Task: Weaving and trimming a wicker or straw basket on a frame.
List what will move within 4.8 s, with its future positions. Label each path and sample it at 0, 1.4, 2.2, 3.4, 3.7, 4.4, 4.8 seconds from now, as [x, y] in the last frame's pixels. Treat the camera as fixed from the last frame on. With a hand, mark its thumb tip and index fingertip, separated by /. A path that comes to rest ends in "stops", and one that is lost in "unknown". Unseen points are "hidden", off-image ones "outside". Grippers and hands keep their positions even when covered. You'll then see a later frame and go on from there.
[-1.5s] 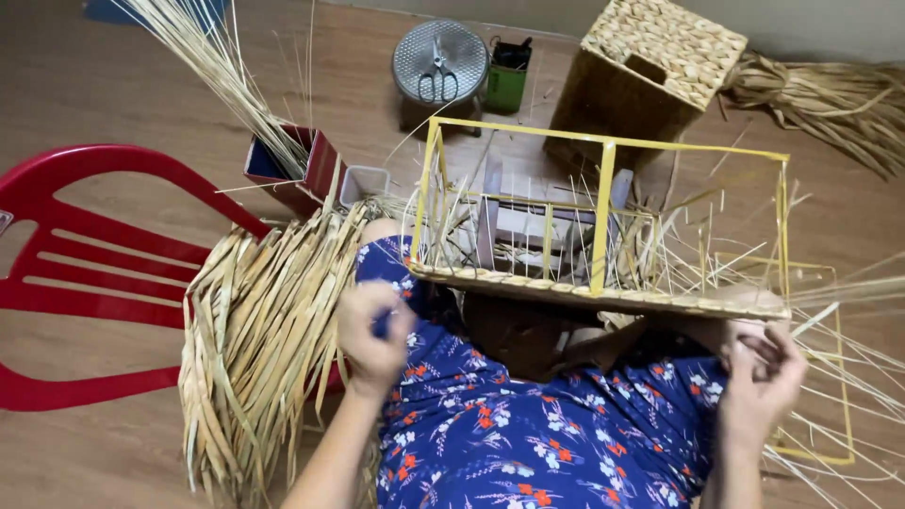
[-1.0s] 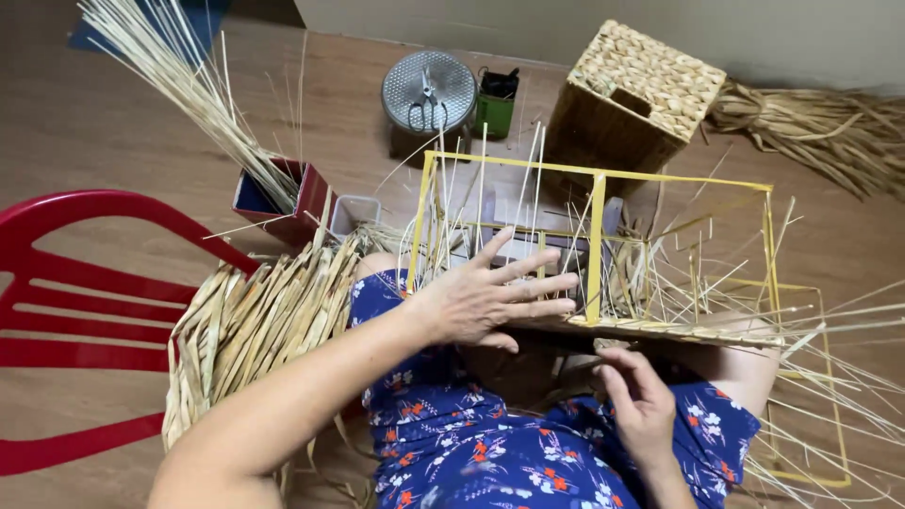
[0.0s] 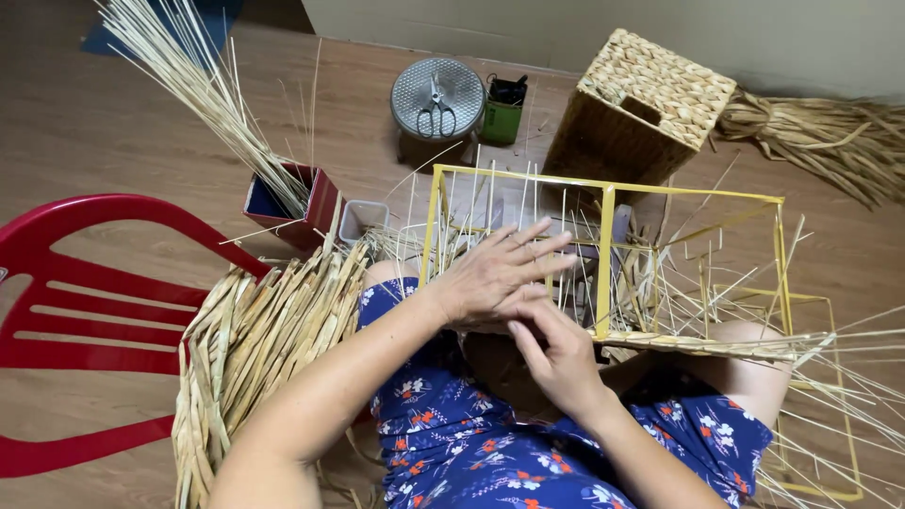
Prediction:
left hand: [544, 295]/[571, 257] [442, 301]/[438, 305] [438, 312]/[437, 309] [462, 296]/[450, 297] [463, 292]/[450, 289] [490, 310]/[479, 303] [486, 310]/[481, 307]
right hand: [512, 327]/[508, 315] [445, 252]/[449, 258] [448, 302]/[445, 303] [482, 250]/[488, 240] [477, 287]/[477, 287] [489, 265]/[491, 281] [497, 279]/[491, 288]

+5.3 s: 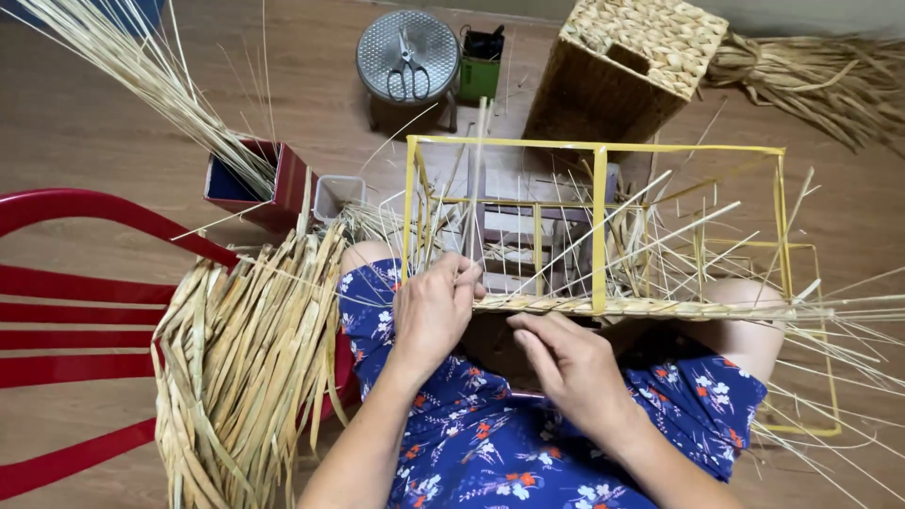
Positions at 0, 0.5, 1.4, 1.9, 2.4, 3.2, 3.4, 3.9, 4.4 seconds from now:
left hand: [473, 265]/[470, 274] [495, 302]/[485, 283] [499, 279]/[495, 267] [526, 292]/[517, 285] [524, 278]/[509, 279] [532, 325]/[553, 307] [538, 327]/[553, 316] [547, 345]/[557, 337] [540, 300]/[536, 294]
right hand: [521, 331]/[517, 307] [495, 253]/[501, 256] [530, 273]/[541, 263] [548, 265]/[557, 252] [546, 262]/[559, 233] [569, 320]/[576, 316] [571, 339]/[579, 334] [559, 366]/[577, 357] [549, 227]/[558, 197]

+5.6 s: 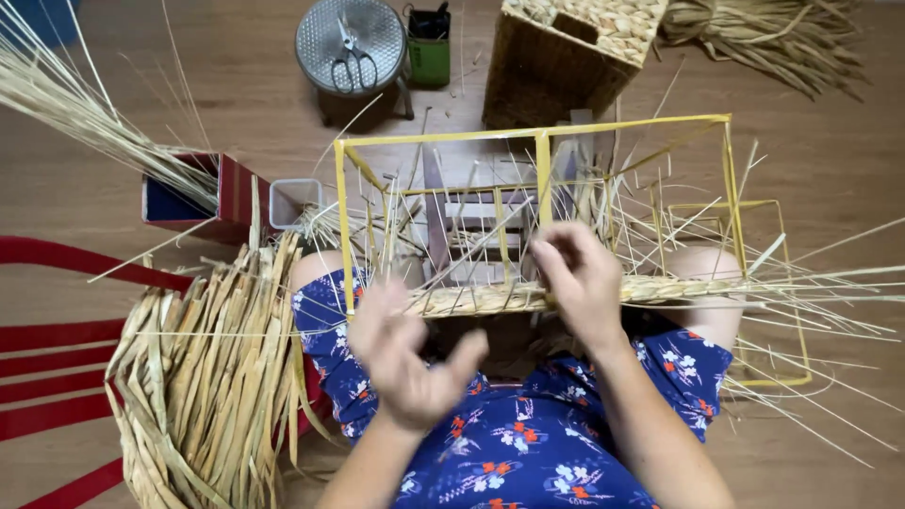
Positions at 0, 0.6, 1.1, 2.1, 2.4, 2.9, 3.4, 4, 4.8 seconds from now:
yellow wire basket frame with woven straw base: [546, 238] [548, 235] [546, 235] [533, 239] [533, 242] [518, 243] [506, 245] [510, 234] [495, 255]
left hand: [490, 326]/[432, 301] [534, 320]/[547, 303] [535, 313]/[546, 297] [553, 329]/[571, 310] [573, 296]/[567, 241] [555, 265]/[529, 208] [560, 295]/[554, 270] [568, 301]/[565, 295] [549, 291]/[542, 250]
right hand: [533, 254]/[534, 245] [562, 338]/[566, 333] [564, 319]/[567, 312] [558, 276]/[569, 246] [585, 296]/[589, 269] [575, 262]/[587, 235] [556, 252]/[561, 240] [586, 299]/[590, 290] [577, 301]/[579, 297]

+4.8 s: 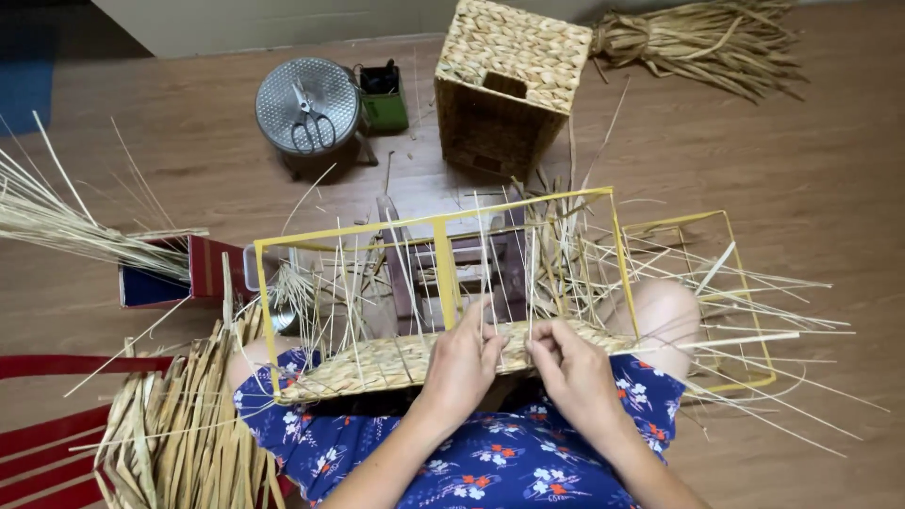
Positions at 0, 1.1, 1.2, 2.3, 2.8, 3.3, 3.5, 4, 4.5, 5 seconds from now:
yellow wire basket frame with woven straw base: [448, 305] [452, 285] [451, 285] [451, 293] [452, 291] [446, 291] stops
left hand: [503, 335]/[492, 295] [537, 356]/[539, 347] [536, 345]/[537, 337] [528, 311]/[526, 306] [552, 328]/[534, 313] [545, 301]/[544, 309] [540, 300]/[540, 309] [559, 320]/[549, 309] [548, 289]/[554, 293] [548, 295]/[555, 299]
right hand: [534, 340]/[537, 335] [549, 362]/[549, 358] [545, 339]/[546, 334] [552, 299]/[556, 287] [541, 274]/[545, 287] [578, 318]/[586, 298] [565, 301]/[571, 291] [567, 304]/[571, 293] [603, 348]/[605, 319] [577, 277]/[583, 287]

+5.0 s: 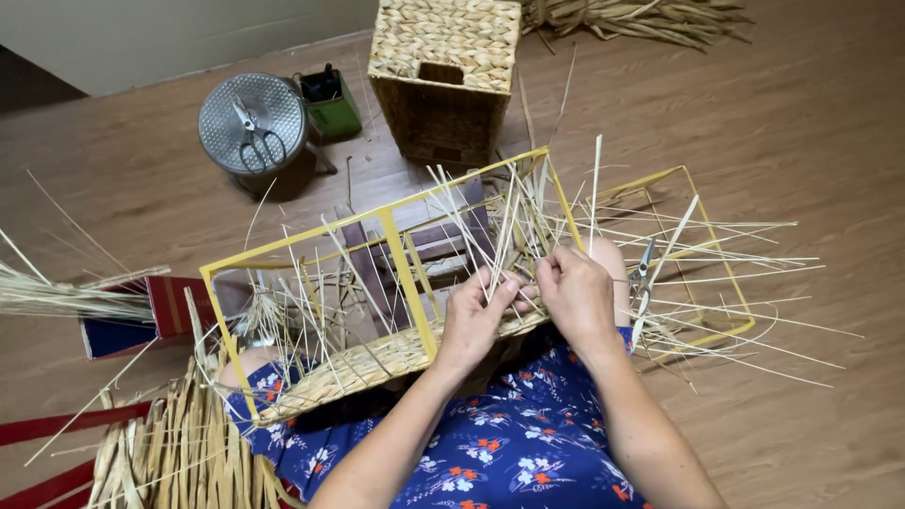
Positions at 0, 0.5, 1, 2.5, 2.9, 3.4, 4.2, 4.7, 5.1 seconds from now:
left hand: [513, 282]/[522, 285] [529, 299]/[520, 288] [554, 314]/[557, 305] [551, 287]/[547, 286] [554, 290]/[548, 286] [570, 309]/[570, 299] [576, 301]/[559, 290] [558, 262]/[534, 281] [528, 259]/[496, 273]
right hand: [540, 260]/[548, 269] [543, 264]/[550, 271] [562, 290]/[557, 294] [572, 259]/[573, 248] [571, 263]/[572, 248] [592, 284]/[599, 284] [584, 266]/[588, 238] [722, 471]/[714, 426] [588, 382]/[583, 367]

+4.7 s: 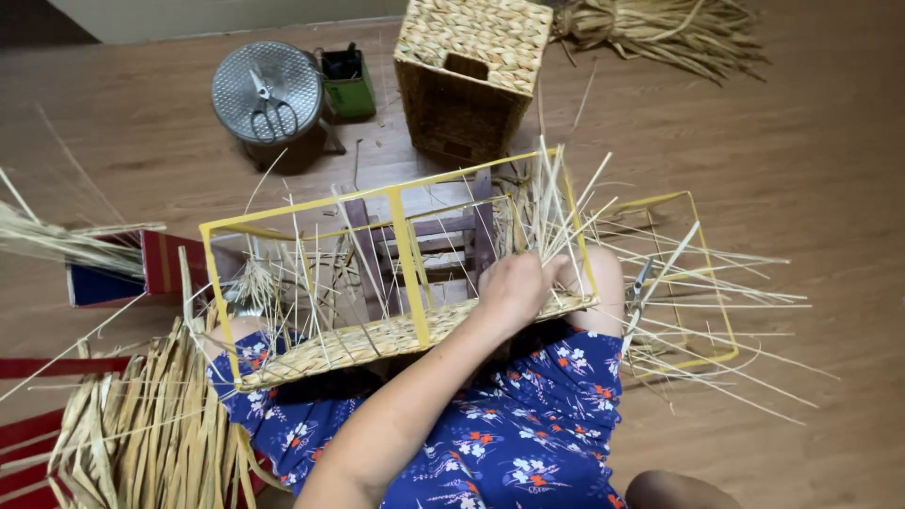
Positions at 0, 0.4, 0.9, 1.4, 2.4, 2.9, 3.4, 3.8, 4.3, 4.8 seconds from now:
yellow wire basket frame with woven straw base: [410, 280] [407, 274] [411, 271] [418, 260] [400, 252] [379, 116] [445, 198] [462, 244] [449, 270] [451, 273]
left hand: [566, 262]/[539, 279] [539, 255]/[504, 267] [539, 345]/[572, 317] [522, 316]/[571, 285] [504, 276]/[534, 239] [278, 189]/[271, 149] [307, 344]/[307, 318] [315, 407]/[289, 392] [326, 405]/[288, 386] [361, 395]/[329, 398]
right hand: [719, 457]/[715, 415] [582, 381]/[578, 366] [588, 391]/[581, 383] unknown

